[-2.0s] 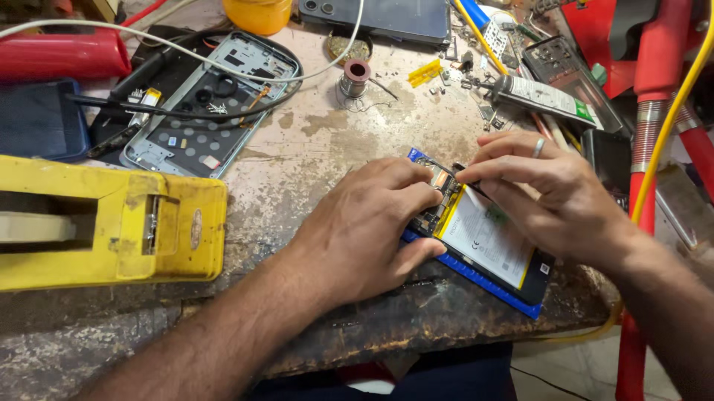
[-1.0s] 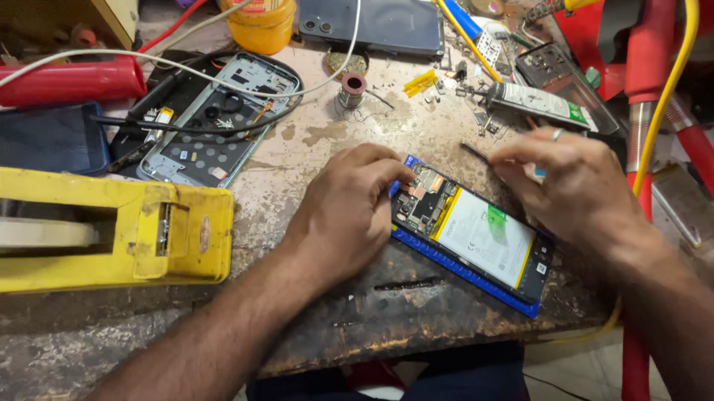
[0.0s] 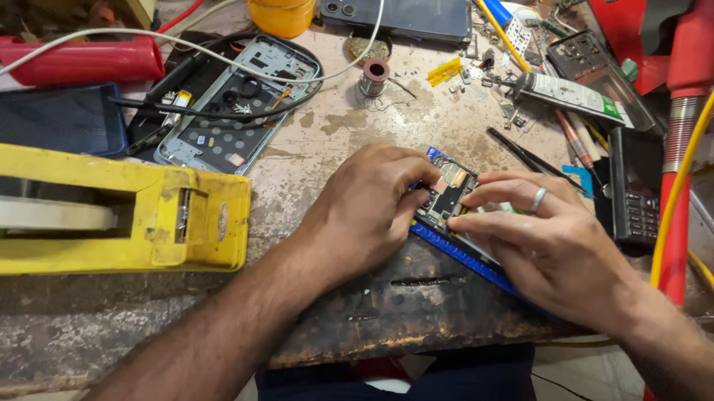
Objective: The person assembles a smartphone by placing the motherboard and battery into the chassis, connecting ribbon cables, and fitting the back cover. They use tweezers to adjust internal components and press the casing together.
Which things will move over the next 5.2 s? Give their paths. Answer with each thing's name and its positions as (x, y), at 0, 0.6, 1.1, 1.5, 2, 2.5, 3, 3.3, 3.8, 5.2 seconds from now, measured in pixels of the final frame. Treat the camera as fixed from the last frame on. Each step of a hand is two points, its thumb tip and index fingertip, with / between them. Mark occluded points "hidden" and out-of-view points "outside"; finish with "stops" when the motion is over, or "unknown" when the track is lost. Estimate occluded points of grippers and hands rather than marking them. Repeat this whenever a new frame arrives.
open smartphone chassis with battery: (471, 234) (492, 223) (507, 206) (483, 225) (504, 230) stops
light blue phone midframe: (238, 108) (238, 108) (238, 108) (238, 108) (238, 108) (289, 112) (355, 135) stops
grey dotted phone back cover: (229, 125) (229, 125) (229, 125) (229, 125) (229, 125) (286, 129) (364, 150) (357, 147) stops
black cable with clips: (262, 113) (262, 113) (262, 113) (262, 113) (262, 113) (286, 118) (371, 106) (356, 78) (305, 52) (295, 69)
left hand: (424, 195)/(432, 182) (429, 186)/(441, 177) (462, 178)/(444, 173) (441, 199)/(429, 193) (394, 214)/(345, 155) (357, 256)/(323, 216) (325, 163)/(321, 137) (312, 135)/(309, 112) (299, 125)/(283, 95) (289, 135)/(271, 125)
right hand: (484, 242)/(456, 226) (493, 215)/(469, 198) (524, 178)/(493, 164) (499, 191)/(464, 179) (334, 106)/(327, 98) (326, 155)/(315, 148) (395, 157)/(388, 146) (394, 170)/(399, 164) (380, 180)/(370, 165) (418, 132)/(416, 99)

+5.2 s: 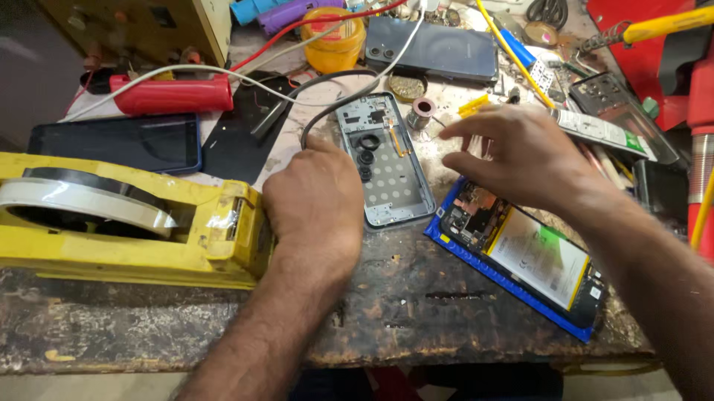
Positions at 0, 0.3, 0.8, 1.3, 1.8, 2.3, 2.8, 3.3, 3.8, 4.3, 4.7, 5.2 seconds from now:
light blue phone midframe: (384, 160) (384, 160) (384, 160) (390, 162) (397, 152) (567, 77) (575, 119) (534, 147) (633, 91) (571, 139) (604, 183) (536, 230)
grey dotted phone back cover: (386, 174) (386, 174) (386, 174) (389, 174) (398, 166) (560, 84) (567, 130) (527, 157) (514, 131) (537, 163) (539, 176) (511, 147)
black cable with clips: (335, 106) (336, 108) (352, 112) (367, 117) (351, 121) (360, 114) (379, 141) stops
left hand: (325, 163)/(309, 154) (323, 160)/(311, 159) (334, 167)/(328, 167) (345, 175)/(342, 177) (345, 178)/(342, 174) (344, 170)/(337, 158) (475, 165)/(457, 137) (478, 134)/(479, 101) (474, 114)/(465, 79) (498, 80)/(512, 87) (530, 152)/(537, 139) (460, 201)/(467, 177)
right hand: (443, 164)/(440, 135) (376, 161)/(359, 143) (487, 133)/(480, 128) (415, 177)/(436, 171) (414, 160)/(419, 128) (612, 105)/(598, 78) (610, 136)/(611, 104) (575, 141)/(560, 133) (644, 105)/(621, 113) (636, 127)/(622, 121) (658, 215)/(634, 195) (533, 275)/(527, 244)

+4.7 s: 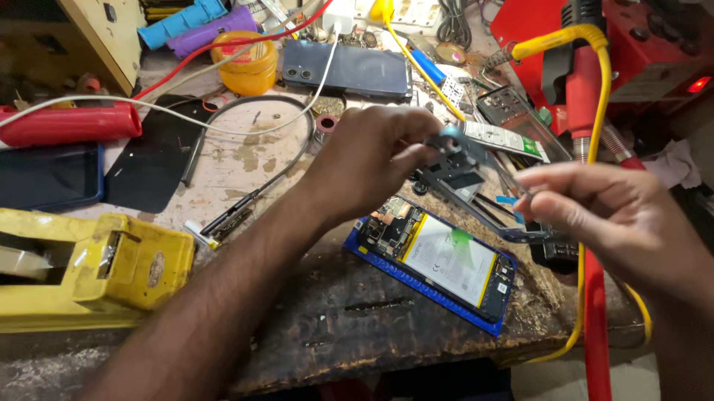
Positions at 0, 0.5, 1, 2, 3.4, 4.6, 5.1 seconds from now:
open smartphone chassis with battery: (438, 258) (438, 258) (438, 258) (411, 259) (408, 255) (408, 253) (411, 250)
light blue phone midframe: (485, 182) (437, 228) (438, 229) (433, 218) (415, 219) (405, 225) (407, 227)
grey dotted phone back cover: (448, 178) (423, 151) stops
left hand: (429, 157)/(435, 144) (371, 207)/(378, 184) (390, 203)/(388, 191) (361, 214)/(360, 201) (347, 218)/(360, 212) (338, 228)/(352, 209) (340, 213)/(356, 207)
right hand: (543, 207)/(526, 191) (444, 273)/(439, 244) (445, 285)/(441, 256) (426, 254)/(422, 248) (415, 256)/(417, 236) (420, 258)/(417, 234) (429, 261)/(419, 240)

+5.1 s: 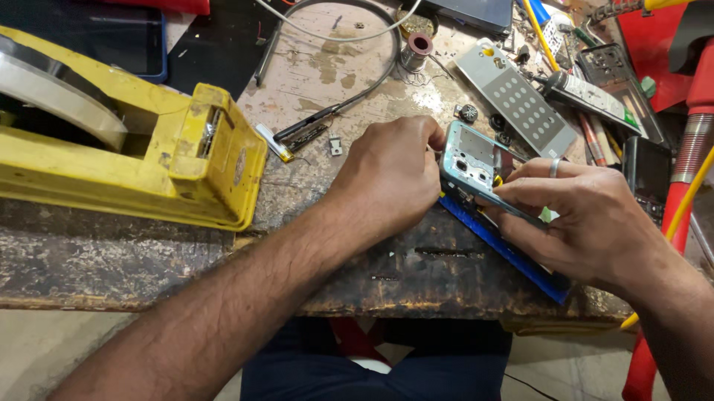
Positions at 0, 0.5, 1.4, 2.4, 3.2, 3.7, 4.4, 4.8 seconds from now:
open smartphone chassis with battery: (491, 207) (498, 209) (522, 219) (520, 215) (523, 210) (607, 146) (548, 158) (546, 160)
light blue phone midframe: (496, 182) (498, 190) (518, 214) (516, 210) (521, 206) (605, 142) (548, 155) (545, 158)
left hand: (421, 154)/(434, 153) (432, 155)/(427, 179) (458, 164)/(437, 150) (463, 178)/(440, 151) (476, 236)/(430, 118) (506, 220)/(431, 92) (514, 186)/(529, 184) (507, 188)/(530, 189)
right hand: (505, 222)/(496, 199) (494, 234)/(494, 204) (536, 290)/(591, 191) (525, 280)/(572, 171) (548, 273)/(583, 152) (637, 228)/(665, 134) (515, 234)/(692, 141) (512, 235)/(686, 141)

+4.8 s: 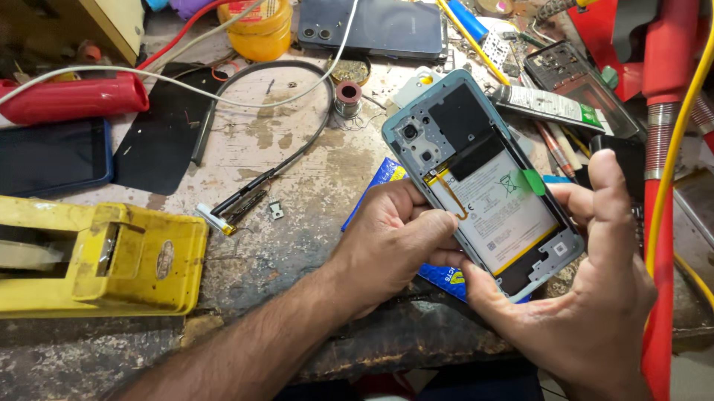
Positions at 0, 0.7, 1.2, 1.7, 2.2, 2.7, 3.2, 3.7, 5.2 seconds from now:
open smartphone chassis with battery: (484, 186) (484, 189) (483, 189) (486, 190) (488, 205) (489, 208) (487, 210) stops
light blue phone midframe: (483, 184) (483, 186) (482, 187) (485, 187) (487, 203) (488, 207) stops
left hand: (453, 220)/(481, 214) (451, 222)/(480, 216) (453, 221)/(478, 215) (457, 217)/(480, 214) (473, 247)/(490, 243) (474, 246)/(489, 249) (475, 245)/(483, 254) (473, 246)/(493, 244) (459, 235)/(490, 227)
right hand: (468, 267)/(611, 153) (465, 268)/(598, 155) (467, 270)/(606, 155) (472, 282)/(589, 159) (481, 244)/(509, 148) (485, 244)/(517, 151) (480, 245)/(511, 154) (483, 242)/(508, 151) (531, 196)/(507, 166)

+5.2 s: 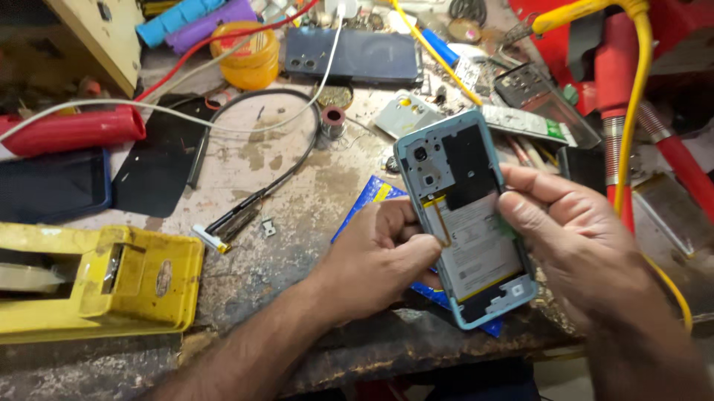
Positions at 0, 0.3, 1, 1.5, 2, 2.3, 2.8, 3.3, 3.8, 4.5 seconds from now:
open smartphone chassis with battery: (465, 219) (464, 221) (490, 219) (455, 195) (475, 180) (463, 178) (534, 174) (550, 178) (553, 204) (535, 203)
light blue phone midframe: (465, 217) (463, 219) (490, 216) (454, 192) (475, 180) (460, 176) (534, 169) (551, 171) (553, 204) (536, 197)
blue and yellow bubble packet: (413, 256) (413, 256) (413, 256) (413, 256) (413, 256) (413, 256) (413, 256) (413, 256) (392, 248) (401, 290)
left hand: (439, 240)/(468, 231) (436, 211)/(452, 192) (482, 177)/(500, 173) (456, 142)/(458, 148) (460, 136)/(411, 83) (447, 112)/(457, 98) (553, 198)/(582, 146) (513, 209)/(530, 175) (524, 230)/(539, 184) (525, 270)/(536, 155)
right hand: (504, 201)/(482, 175) (500, 206)/(482, 180) (556, 150)/(536, 152) (438, 259)/(483, 168) (508, 221)/(475, 172) (486, 221)/(468, 166) (587, 182)/(593, 140) (634, 160)/(624, 134) (585, 218)/(591, 182) (606, 197)/(596, 164)

